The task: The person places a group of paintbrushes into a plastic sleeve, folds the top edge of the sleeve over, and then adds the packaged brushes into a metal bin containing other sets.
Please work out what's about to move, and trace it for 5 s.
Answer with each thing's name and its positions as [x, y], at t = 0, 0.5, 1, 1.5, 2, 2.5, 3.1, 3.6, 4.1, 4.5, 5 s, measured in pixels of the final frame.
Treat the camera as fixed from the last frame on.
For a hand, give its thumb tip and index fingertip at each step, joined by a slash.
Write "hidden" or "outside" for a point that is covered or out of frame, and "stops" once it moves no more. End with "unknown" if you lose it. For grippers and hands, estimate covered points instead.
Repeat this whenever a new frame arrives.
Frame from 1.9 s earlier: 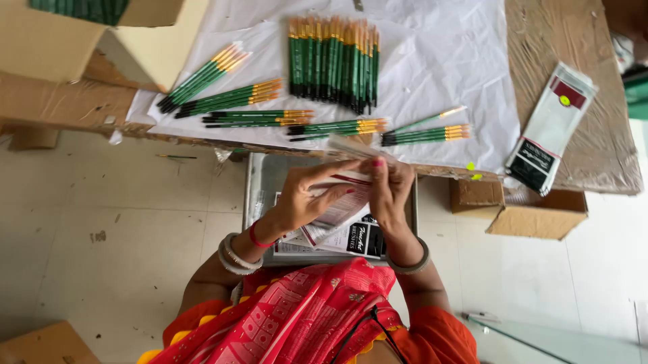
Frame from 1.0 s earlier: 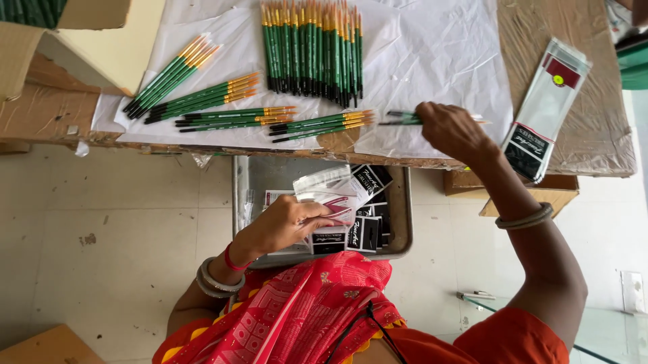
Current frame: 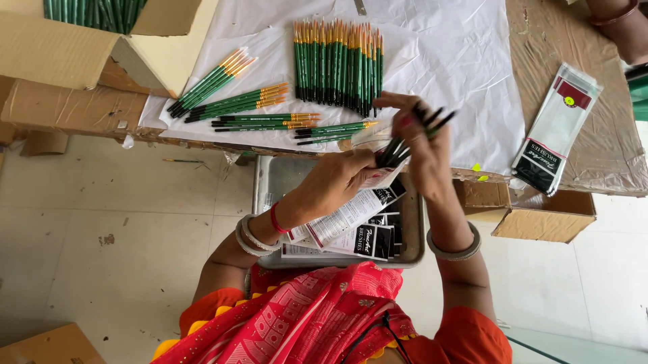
bunch of green paintbrushes: [334, 131] [334, 131] [334, 131] [334, 131] [334, 131] [346, 136] [467, 129] [376, 108] hidden hidden hidden
printed plastic brush sleeve: [375, 176] [377, 169] [305, 164] [359, 188] [347, 208] [332, 233] stops
printed plastic brush sleeve: hidden hidden hidden [249, 177] [321, 214] [319, 204] [331, 170] [327, 143] [331, 151] [340, 163] [294, 181]
left hand: [374, 171]/[384, 160] [370, 172]/[382, 161] [301, 168]/[293, 118] [263, 170]/[256, 119] [334, 230]/[337, 199] [342, 246]/[350, 238] [345, 198]/[346, 186] [342, 162]/[329, 152] [338, 158]/[328, 154] [320, 149]/[305, 102] [297, 179]/[299, 165]
right hand: [429, 109]/[412, 120] [360, 195]/[361, 183] [362, 198]/[353, 181] [378, 205]/[371, 194] [355, 198]/[350, 207] [348, 145]/[347, 126] [456, 118]/[445, 148] [338, 111]/[346, 121] [401, 135]/[390, 122] [346, 191]/[343, 177] [332, 190]/[327, 168]

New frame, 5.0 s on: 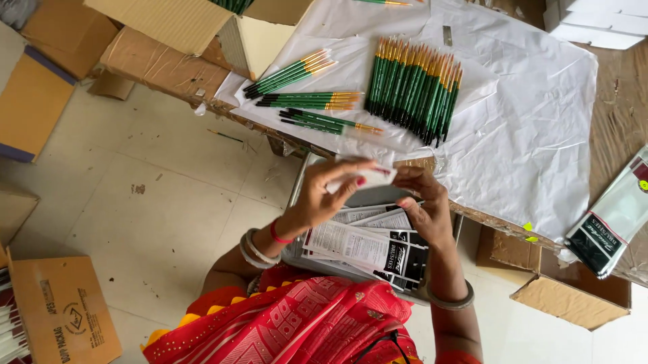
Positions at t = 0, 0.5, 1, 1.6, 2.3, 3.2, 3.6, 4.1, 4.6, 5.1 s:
bunch of green paintbrushes: [329, 123] [329, 123] [340, 121] [576, 217] [513, 130] hidden hidden hidden hidden hidden
printed plastic brush sleeve: [367, 179] [377, 240] stops
printed plastic brush sleeve: hidden [346, 178] [330, 174] [406, 174] [419, 173] [427, 203] [427, 214] [428, 201] [489, 215] [489, 215]
left hand: [362, 177]/[370, 165] [363, 238]/[362, 231] [369, 246]/[367, 237] [409, 200]/[426, 180] [419, 175]/[431, 146] [430, 206]/[455, 168] [416, 237]/[439, 200] [429, 174]/[441, 163] [566, 248]/[590, 243] [577, 240]/[583, 239]
right hand: [390, 199]/[390, 177] [379, 155]/[370, 145] [347, 126]/[349, 123] [568, 216]/[507, 219] [544, 78]/[503, 114] [406, 210]/[427, 168] [385, 220]/[398, 190] [425, 223]/[425, 221] [548, 287]/[563, 284] [608, 282]/[623, 279]

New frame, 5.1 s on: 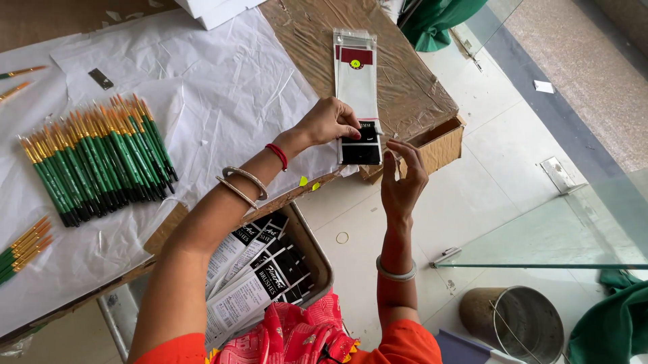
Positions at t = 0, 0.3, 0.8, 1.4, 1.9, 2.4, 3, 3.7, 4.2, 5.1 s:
bunch of green paintbrushes: [12, 265] [12, 265] [12, 265] [12, 265] [12, 265] [47, 275] [140, 194] [85, 326] hidden hidden
printed plastic brush sleeve: [356, 89] [359, 85] [365, 139] [273, 182] [215, 296] [234, 299] [211, 281] [166, 283] [175, 255] [239, 310]
left hand: [356, 133]/[359, 127] [364, 118]/[358, 114] [364, 175]/[370, 168] [203, 273]/[160, 232] [187, 316]/[157, 301] [207, 333]/[206, 317] [186, 317]/[182, 305] [129, 316]/[116, 312] [120, 324]/[85, 327] [137, 357]/[124, 345]
right hand: [388, 153]/[390, 143] [389, 142]/[374, 134] [361, 133]/[364, 121] [285, 176]/[284, 160] [184, 269]/[190, 271] [51, 289]/[22, 271] [119, 221]/[151, 226] [10, 325]/[29, 305] [188, 292]/[181, 280] [105, 304]/[136, 304]

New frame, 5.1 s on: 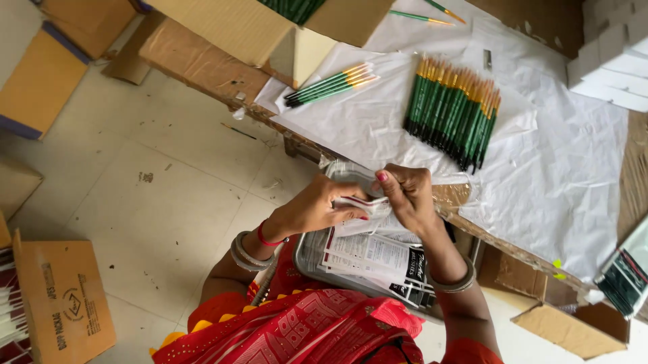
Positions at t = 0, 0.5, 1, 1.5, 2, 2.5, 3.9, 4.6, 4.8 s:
bunch of green paintbrushes: [329, 85] [331, 84] [477, 156] [500, 200] [438, 194] hidden hidden hidden hidden
printed plastic brush sleeve: [367, 205] [343, 185] [395, 212] [412, 210] [397, 214] [426, 211] [400, 225] [394, 211] [373, 226]
printed plastic brush sleeve: hidden hidden hidden hidden hidden hidden [370, 187] [344, 224] [332, 238]
left hand: [367, 215]/[370, 201] [354, 222]/[357, 214] [387, 239]/[394, 233] [418, 217]/[433, 205] [421, 208]/[426, 196] [423, 227]/[421, 213] [354, 196]/[351, 151] [349, 219]/[358, 207] [343, 202]/[351, 188]
right hand: [391, 170]/[380, 186] [329, 82]/[325, 77] [464, 140]/[448, 157] [468, 192]/[465, 199] [513, 224]/[537, 181] [425, 230]/[435, 203] [382, 238]/[378, 227] [413, 225]/[412, 214] [368, 242]/[371, 220]

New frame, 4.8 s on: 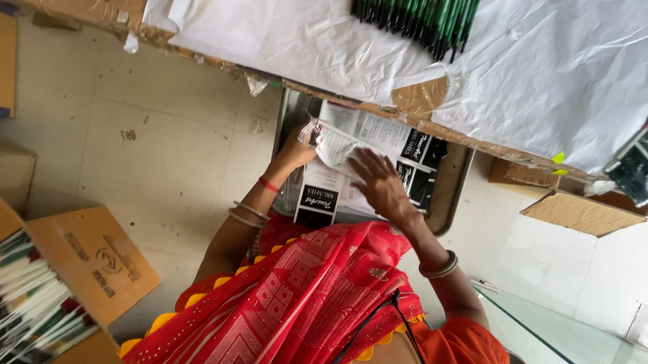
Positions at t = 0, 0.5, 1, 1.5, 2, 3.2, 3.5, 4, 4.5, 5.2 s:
printed plastic brush sleeve: [359, 160] [359, 176] stops
bunch of green paintbrushes: hidden outside [461, 9] [586, 27] [516, 93] [525, 94] [526, 103] [523, 108] [519, 107] [517, 108]
left hand: [321, 141]/[326, 123] outside [371, 218]/[403, 217] [483, 87]/[479, 99] [529, 92]/[540, 57] [542, 95]/[563, 56] [532, 92]/[532, 81] [531, 98]/[535, 81] [529, 95]/[536, 81] [526, 88]/[533, 81]
right hand: [353, 183]/[350, 158] outside outside/[471, 4] [536, 28]/[550, 6] [454, 116]/[453, 104] [455, 116]/[449, 109] [453, 118]/[453, 109] [450, 122]/[451, 111] stops

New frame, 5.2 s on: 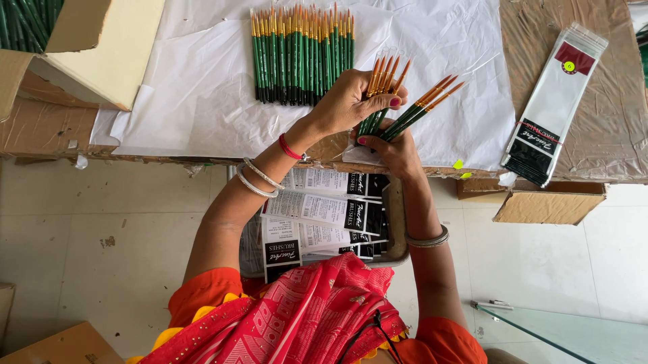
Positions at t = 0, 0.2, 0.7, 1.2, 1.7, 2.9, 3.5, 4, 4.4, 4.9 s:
bunch of green paintbrushes: [410, 116] [410, 114] [412, 112] [420, 99] [430, 101] [405, 33] [399, 104] [384, 103] stops
bunch of green paintbrushes: [378, 101] [376, 99] [374, 96] [292, 91] [164, 76] [176, 73] stops
left hand: [397, 101]/[404, 94] [395, 96]/[402, 91] [392, 95]/[398, 99] [308, 97]/[306, 96] [212, 56]/[175, 25] [289, 103]/[297, 100] [310, 93]/[319, 87] [408, 85]/[412, 79] [404, 89]/[413, 79] [396, 84]/[410, 76]
right hand: [362, 140]/[358, 131] [362, 139]/[357, 131] [362, 136]/[361, 129] [404, 114]/[389, 123] [411, 115]/[400, 115] [400, 36]/[406, 51] [371, 129]/[368, 126] [359, 133]/[353, 129] stops

